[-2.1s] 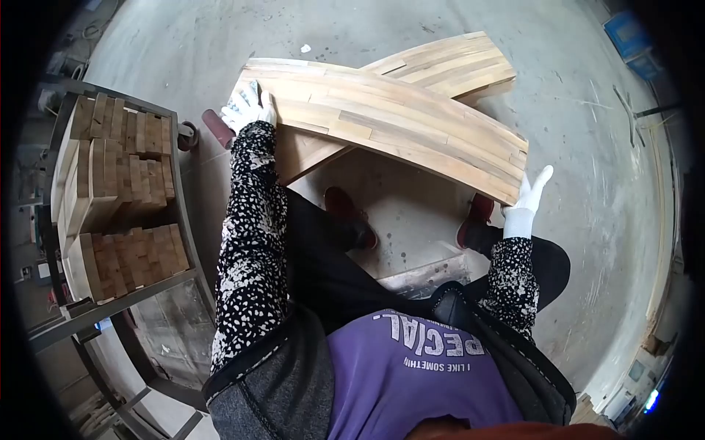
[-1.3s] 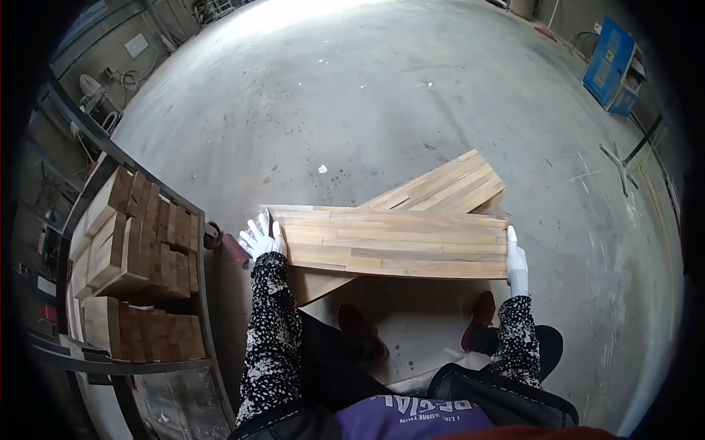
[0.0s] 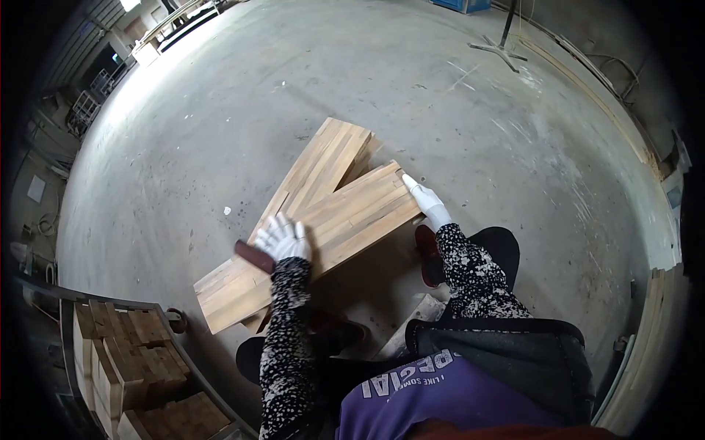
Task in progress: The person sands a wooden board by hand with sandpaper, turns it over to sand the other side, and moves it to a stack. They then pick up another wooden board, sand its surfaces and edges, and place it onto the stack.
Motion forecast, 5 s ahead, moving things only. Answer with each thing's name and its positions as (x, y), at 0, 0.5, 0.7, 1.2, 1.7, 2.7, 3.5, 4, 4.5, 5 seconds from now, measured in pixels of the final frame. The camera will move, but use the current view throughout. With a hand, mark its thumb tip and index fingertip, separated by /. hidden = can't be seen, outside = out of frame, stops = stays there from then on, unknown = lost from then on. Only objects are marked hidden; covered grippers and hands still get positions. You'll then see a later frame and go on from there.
maroon sandpaper sheet: (262, 253) (209, 334) (231, 315) (248, 288) (276, 241) (279, 241) (274, 245) (285, 231) (367, 191) (233, 300)
left hand: (301, 227)/(280, 217) (222, 285)/(208, 286) (255, 276)/(237, 271) (279, 261)/(263, 251) (313, 214)/(291, 206) (318, 216)/(297, 206) (308, 212)/(281, 208) (327, 210)/(309, 195) (408, 196)/(396, 176) (258, 262)/(240, 255)
right hand: (407, 178)/(407, 183) (409, 175)/(410, 187) (409, 172)/(409, 189) (408, 171)/(403, 187) (409, 171)/(405, 190) (415, 166)/(402, 183) (414, 168)/(398, 184) (413, 177)/(396, 191) (420, 179)/(393, 185) (416, 175)/(385, 194)

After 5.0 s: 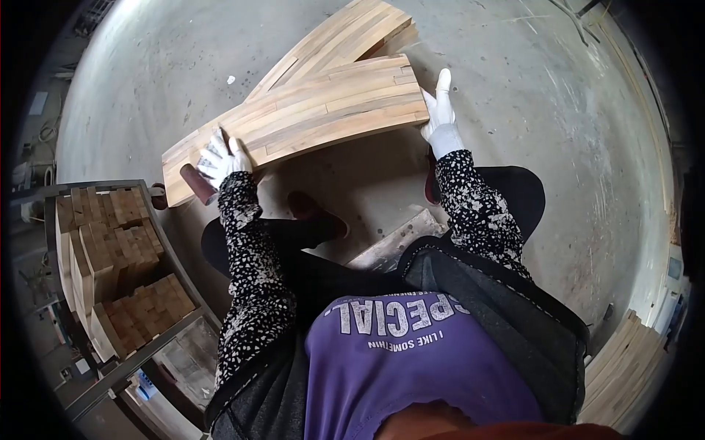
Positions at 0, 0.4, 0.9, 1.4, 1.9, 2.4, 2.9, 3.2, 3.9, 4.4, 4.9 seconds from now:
laminated wooden board: (295, 114) (285, 122) (285, 119) (279, 124) (290, 119) (287, 121) (290, 116) (281, 123) (284, 122) (282, 122) (273, 125)
maroon sandpaper sheet: (205, 176) (366, 109) (192, 187) (379, 94) (206, 146) (379, 61) (214, 156) (373, 100) (239, 139) (167, 202) (168, 201)
left hand: (239, 134)/(222, 125) (409, 133)/(401, 101) (226, 145)/(207, 137) (429, 123)/(422, 93) (241, 111)/(219, 107) (419, 83)/(409, 57) (253, 129)/(234, 118) (420, 131)/(407, 100) (292, 128)/(268, 112) (189, 160)/(174, 163) (187, 164)/(173, 167)
right hand: (448, 76)/(406, 85) (450, 73)/(403, 86) (447, 73)/(402, 85) (445, 71)/(404, 83) (446, 74)/(403, 84) (446, 73)/(407, 80) (444, 71)/(406, 82) (443, 71)/(402, 83) (445, 72)/(404, 85) (421, 71)/(409, 80) (409, 123)/(391, 89)

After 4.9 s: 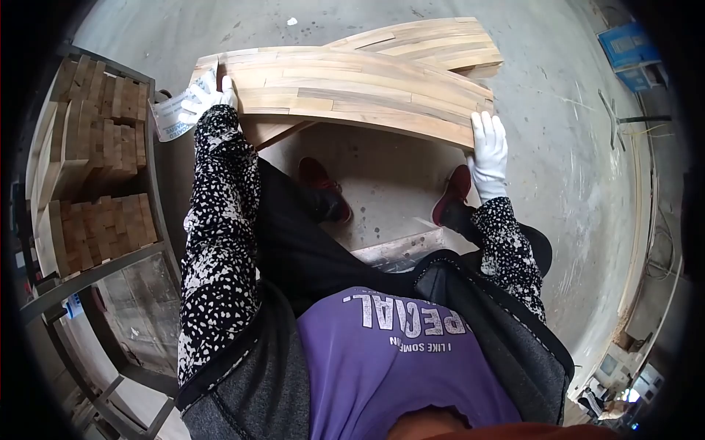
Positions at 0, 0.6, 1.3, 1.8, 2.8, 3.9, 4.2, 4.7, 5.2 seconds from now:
laminated wooden board: (350, 86) (361, 85) (363, 63) (350, 96) (360, 70) (386, 78) (384, 79) (408, 83) (417, 93)
maroon sandpaper sheet: (183, 110) (199, 74) (181, 5) (186, 63) (146, 96) (214, 53) (453, 89) (349, 34) (461, 81)
left hand: (225, 78)/(206, 76) (251, 56)/(244, 38) (201, 7)/outside (178, 50)/(168, 49) (185, 38)/(176, 31) (301, 31)/(298, 18) (495, 133)/(499, 103) (400, 49)/(383, 23) (491, 107)/(488, 80)
right hand: (469, 150)/(477, 115) (486, 168)/(492, 126) (502, 149)/(516, 120) (505, 137)/(516, 101) (498, 134)/(509, 102) (496, 139)/(507, 113) (496, 144)/(507, 117) (495, 145)/(506, 117) (489, 152)/(513, 114)

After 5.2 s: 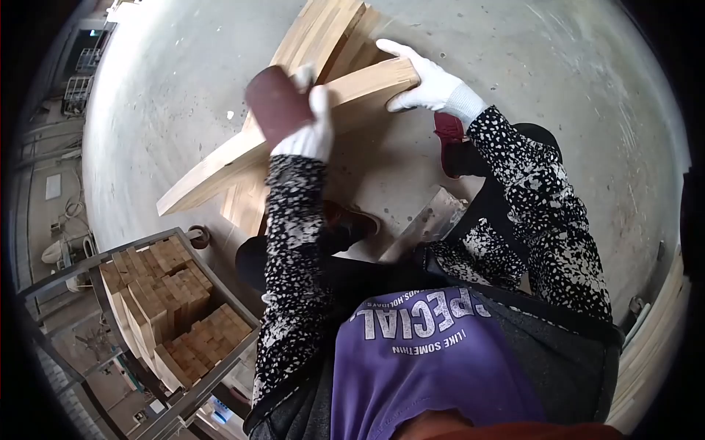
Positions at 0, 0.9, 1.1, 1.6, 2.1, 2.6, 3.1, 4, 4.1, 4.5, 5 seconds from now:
laminated wooden board: (284, 132) (286, 128) (282, 130) (276, 141) (265, 141) (276, 133) (261, 143) (257, 143) (257, 143) (263, 141) (263, 141)
maroon sandpaper sheet: (280, 104) (212, 153) (226, 141) (245, 126) (306, 96) (168, 203) (287, 113) (230, 141) (221, 142) (217, 144) (269, 150)
left hand: (323, 88)/(303, 70) (249, 120)/(228, 109) (267, 109)/(250, 104) (283, 107)/(262, 92) (351, 86)/(324, 62) (191, 161)/(180, 157) (324, 106)/(305, 84) (267, 133)/(247, 107) (259, 132)/(239, 107) (253, 136)/(242, 112) (303, 144)/(284, 108)
right hand: (390, 105)/(381, 49) (383, 105)/(384, 62) (383, 100)/(384, 55) (380, 101)/(384, 58) (381, 97)/(384, 53) (385, 101)/(384, 58) (380, 101)/(378, 59) (378, 97)/(376, 52) (379, 95)/(377, 50) (358, 47)/(358, 5) (260, 118)/(257, 111)

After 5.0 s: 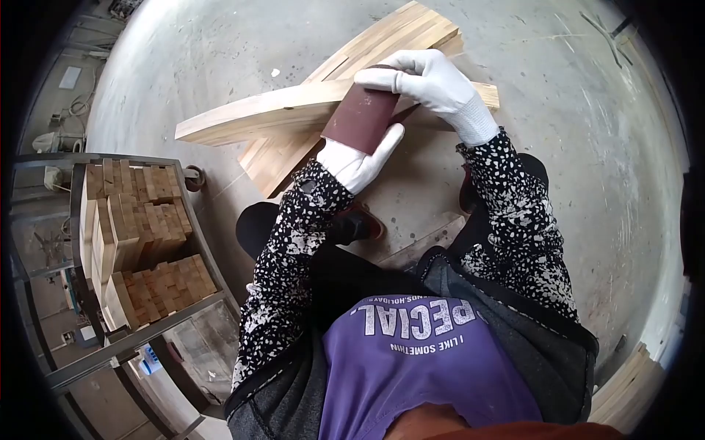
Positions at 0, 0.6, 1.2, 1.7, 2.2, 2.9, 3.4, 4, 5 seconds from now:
laminated wooden board: (335, 106) (335, 106) (335, 106) (318, 106) (318, 106) (322, 104) (330, 101) (346, 99) (351, 102)
maroon sandpaper sheet: (363, 113) (388, 101) (238, 93) (247, 89) (187, 119) (296, 80) (255, 87) (263, 79) (450, 84)
left hand: (399, 123)/(398, 84) (379, 110)/(392, 80) (245, 98)/(244, 85) (279, 85)/(267, 80) (216, 99)/(210, 92) (313, 85)/(299, 75) (277, 83)/(269, 80) (294, 70)/(288, 62) (490, 107)/(474, 80)
right hand: (374, 80)/(366, 74) (390, 59)/(389, 69) (477, 26)/(468, 23) (479, 59)/(470, 53) (482, 70)/(475, 56) (490, 62)/(475, 54) (488, 60)/(472, 50) (487, 62)/(472, 56) (533, 66)/(495, 56)

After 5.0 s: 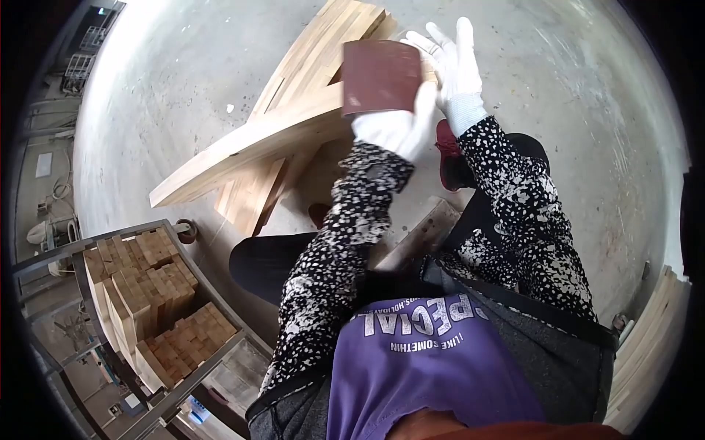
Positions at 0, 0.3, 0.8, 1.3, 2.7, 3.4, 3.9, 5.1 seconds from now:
laminated wooden board: (291, 130) (288, 131) (280, 135) (287, 128) (278, 135) (284, 135) (288, 132) (261, 141)
maroon sandpaper sheet: (381, 78) (405, 69) (289, 96) (292, 82) (348, 68) (338, 73) (367, 73) (163, 204)
left hand: (430, 88)/(407, 64) (441, 81)/(423, 63) (345, 100)/(310, 79) (329, 98)/(321, 71) (405, 78)/(380, 48) (416, 93)/(400, 50) (453, 77)/(431, 43) (183, 156)/(171, 160)
right hand: (467, 25)/(427, 28) (483, 35)/(434, 39) (467, 23)/(421, 27) (441, 21)/(416, 24) (417, 33)/(393, 28) (410, 36)/(390, 33) (479, 21)/(420, 21) (403, 22)/(390, 29)

